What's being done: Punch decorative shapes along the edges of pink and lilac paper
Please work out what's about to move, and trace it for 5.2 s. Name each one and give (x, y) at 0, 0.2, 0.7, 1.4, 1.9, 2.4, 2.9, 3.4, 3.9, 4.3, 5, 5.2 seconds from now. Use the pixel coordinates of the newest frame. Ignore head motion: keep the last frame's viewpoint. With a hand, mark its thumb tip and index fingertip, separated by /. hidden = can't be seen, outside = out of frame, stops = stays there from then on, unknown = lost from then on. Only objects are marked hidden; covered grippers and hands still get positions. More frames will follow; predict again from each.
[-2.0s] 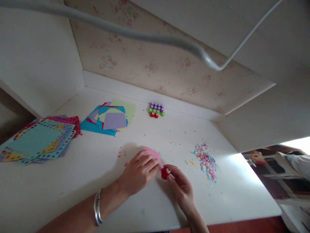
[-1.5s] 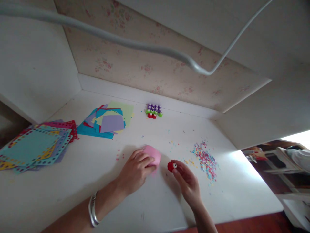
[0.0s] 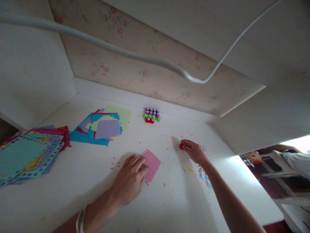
pink paper square: (150, 166) (150, 166) (146, 163) (150, 164) (146, 155) (147, 157) (148, 156) (147, 160) stops
red craft punch: (152, 120) (152, 120) (152, 120) (159, 145) (162, 164) (160, 164) (155, 168) stops
left hand: (143, 174)/(149, 172) (142, 172)/(148, 169) (143, 169)/(145, 165) (142, 168)/(146, 159) (146, 162)/(148, 157) (147, 164)/(149, 159) (148, 169)/(152, 163) (147, 171)/(149, 161) (147, 172)/(149, 165) stops
right hand: (184, 147)/(180, 144) (183, 148)/(180, 144) (168, 133)/(164, 129) (160, 144)/(159, 143) (163, 164)/(163, 160) (161, 168)/(160, 163) (158, 167)/(154, 165) stops

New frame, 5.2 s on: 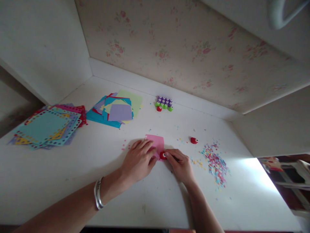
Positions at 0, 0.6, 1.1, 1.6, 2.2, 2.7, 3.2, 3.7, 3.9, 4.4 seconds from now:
red craft punch: (163, 155) (163, 156) (163, 156) (161, 156) (160, 155) (159, 154) (160, 156) (163, 158) (171, 159) (201, 151)
right hand: (166, 154)/(163, 153) (166, 153)/(162, 153) (167, 153)/(164, 151) (173, 143)/(177, 161) (168, 145)/(173, 162) (164, 146)/(169, 164) (167, 144)/(172, 160) (167, 160)/(162, 156) (175, 161)/(170, 156) (203, 154)/(197, 151)

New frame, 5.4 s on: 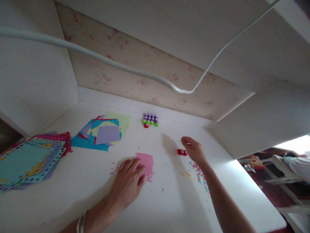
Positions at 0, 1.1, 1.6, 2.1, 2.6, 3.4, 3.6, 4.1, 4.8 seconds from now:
red craft punch: (146, 126) (157, 169) (158, 170) (156, 172) (155, 174) (152, 176) (152, 177) (151, 178) (150, 179)
left hand: (143, 175)/(146, 169) (135, 170)/(141, 152) (143, 164)/(143, 163) (143, 164)/(141, 161) (143, 166)/(144, 161) (142, 170)/(144, 157) (142, 174)/(146, 154) (144, 178)/(148, 174) (145, 181)/(147, 176)
right hand: (181, 142)/(179, 140) (160, 171)/(157, 168) (159, 174)/(158, 171) (157, 176)/(156, 172) (155, 178)/(153, 174) (155, 179)/(152, 173) (161, 176)/(156, 171) (156, 181)/(152, 177) (163, 187)/(155, 182)

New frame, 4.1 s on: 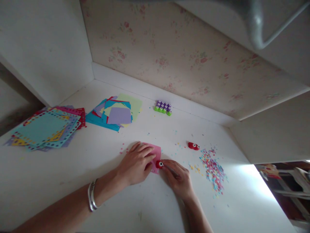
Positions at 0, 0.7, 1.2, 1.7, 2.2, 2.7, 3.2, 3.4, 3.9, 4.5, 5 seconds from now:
pink paper square: (155, 157) (155, 157) (155, 157) (155, 157) (155, 157) (155, 157) (153, 153) stops
red craft punch: (159, 164) (159, 165) (159, 166) (158, 166) (158, 166) (158, 166) (162, 165) (161, 168) (164, 168) (209, 152) (201, 148)
left hand: (153, 163)/(157, 160) (153, 166)/(155, 162) (152, 167)/(155, 162) (152, 166)/(155, 162) (152, 165)/(155, 163) (152, 165)/(154, 163) (159, 174)/(166, 169) (158, 174)/(164, 164) (153, 167)/(157, 162) (150, 159)/(154, 157) (149, 157)/(154, 155)
right hand: (165, 168)/(161, 164) (172, 176)/(164, 170) (171, 178)/(164, 177) (168, 176)/(160, 170) (166, 169)/(158, 168) (163, 167)/(157, 170) (162, 169)/(160, 177) (165, 169)/(161, 176) (166, 172)/(164, 163) (209, 155)/(207, 151) (206, 150)/(202, 143)

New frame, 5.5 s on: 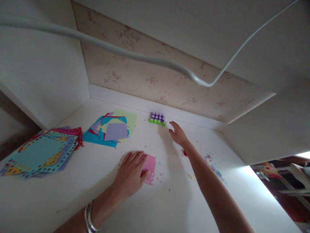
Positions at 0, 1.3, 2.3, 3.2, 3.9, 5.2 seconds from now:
green craft punch: (163, 124) (159, 168) (155, 171) (155, 172) (153, 172) (193, 150)
left hand: (145, 169)/(149, 157) (146, 166)/(149, 152) (148, 172)/(152, 164) (149, 175)/(151, 169) (148, 174)/(151, 170) (147, 173)/(152, 166)
right hand: (170, 130)/(168, 123) (162, 171)/(161, 167) (160, 174)/(155, 170) (171, 167)/(163, 173) (158, 175)/(154, 180) (195, 153)/(194, 149)

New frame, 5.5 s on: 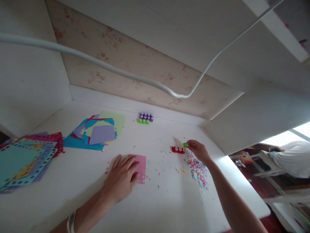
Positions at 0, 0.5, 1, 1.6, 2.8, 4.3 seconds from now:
green craft punch: (147, 122) (147, 122) (147, 122) (154, 148) (151, 163) (146, 167)
left hand: (136, 172)/(141, 165) (136, 172)/(141, 165) (134, 169)/(136, 156) (132, 167)/(141, 155) (137, 167)/(142, 159) (139, 173)/(142, 171)
right hand: (187, 145)/(188, 143) (187, 140)/(187, 136) (150, 125)/(146, 120) (155, 149)/(153, 145) (152, 167)/(151, 162) (152, 170)/(146, 168)

